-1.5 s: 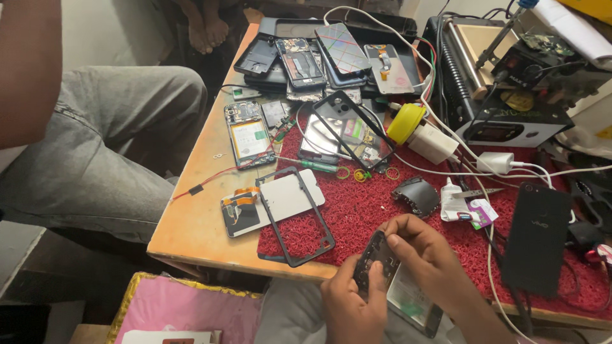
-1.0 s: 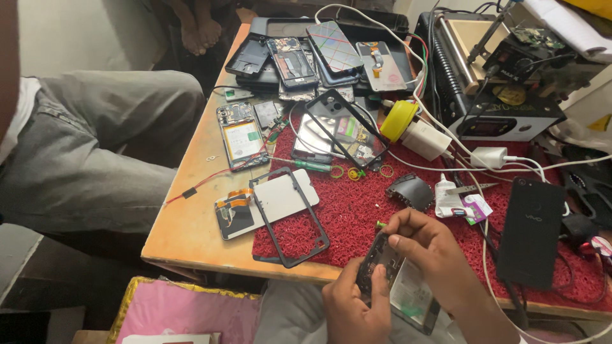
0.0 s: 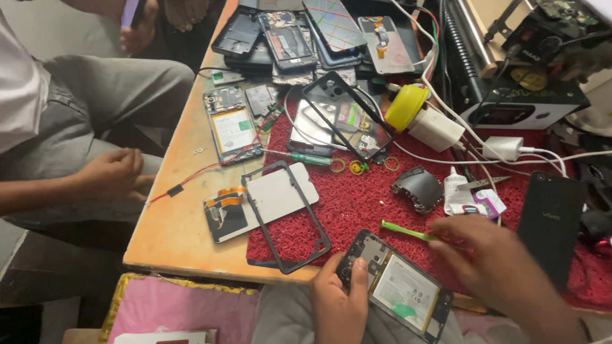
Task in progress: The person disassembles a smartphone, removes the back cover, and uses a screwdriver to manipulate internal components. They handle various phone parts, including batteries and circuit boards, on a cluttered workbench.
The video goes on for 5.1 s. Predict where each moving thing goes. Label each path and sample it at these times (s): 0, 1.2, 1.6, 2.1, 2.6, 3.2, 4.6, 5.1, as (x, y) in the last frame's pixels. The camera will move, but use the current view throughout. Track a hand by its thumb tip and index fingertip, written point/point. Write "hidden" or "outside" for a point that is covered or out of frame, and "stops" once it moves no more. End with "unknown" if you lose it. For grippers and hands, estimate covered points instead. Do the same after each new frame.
lime green screwdriver: (411, 232) (436, 222) (434, 222) (429, 223) (437, 223) (433, 224) (405, 222) (403, 209)
right hand: (430, 242)/(432, 222) (438, 229)/(461, 192) (435, 227)/(457, 192) (428, 227)/(450, 189) (437, 229)/(462, 191) (433, 229)/(457, 190) (391, 235)/(408, 203) (379, 224)/(403, 191)

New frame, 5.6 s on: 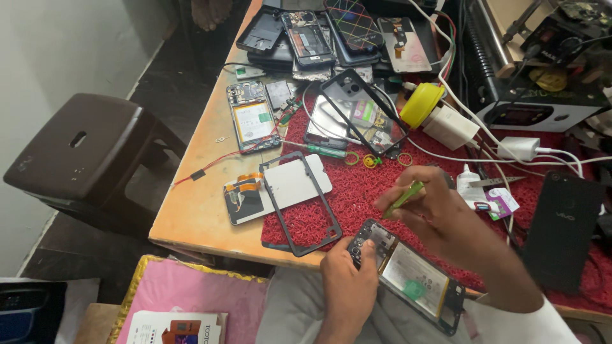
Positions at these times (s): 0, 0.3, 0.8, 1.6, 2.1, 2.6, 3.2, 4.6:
lime green screwdriver: (404, 198) (411, 194) (413, 191) (409, 194) (405, 191) (416, 190) (401, 198) (414, 193)
right hand: (394, 212)/(405, 181) (392, 211)/(413, 179) (394, 206)/(413, 174) (393, 208)/(412, 180) (386, 204)/(412, 176) (397, 194)/(410, 180) (390, 192)/(419, 198) (413, 196)/(408, 183)

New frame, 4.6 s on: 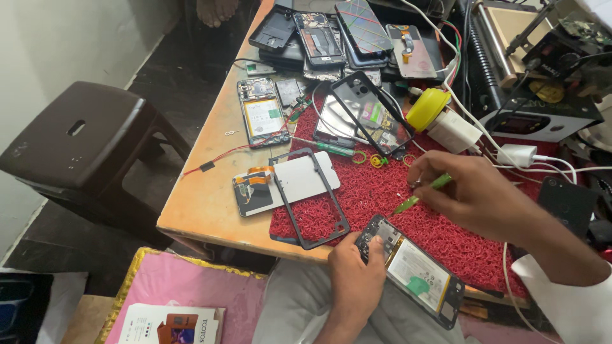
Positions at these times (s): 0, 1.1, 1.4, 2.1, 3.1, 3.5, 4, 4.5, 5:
opened smartphone with exposed battery: (410, 269) (414, 271) (411, 271) (407, 265) (413, 270) (407, 285) (409, 269) stops
lime green screwdriver: (421, 194) hidden hidden hidden (417, 215) stops
black hollow phone frame: (309, 198) (309, 198) (309, 198) (309, 198) (309, 198) (305, 192) (310, 189) (308, 195) (398, 161)
left hand: (379, 238)/(378, 244) (382, 238)/(379, 244) (378, 240)/(377, 244) (378, 237)/(375, 242) (385, 239)/(381, 245) (385, 245)/(372, 227) (380, 237)/(377, 233) (380, 236)/(377, 244) (377, 234)/(379, 244)
right hand: (422, 196)/(417, 184) (389, 226)/(391, 221) (386, 227)/(395, 222) (393, 198)/(401, 197) (459, 183)/(455, 172) (308, 247)/(311, 210) (346, 213)/(322, 203) (336, 214)/(282, 215) (420, 228)/(413, 134)

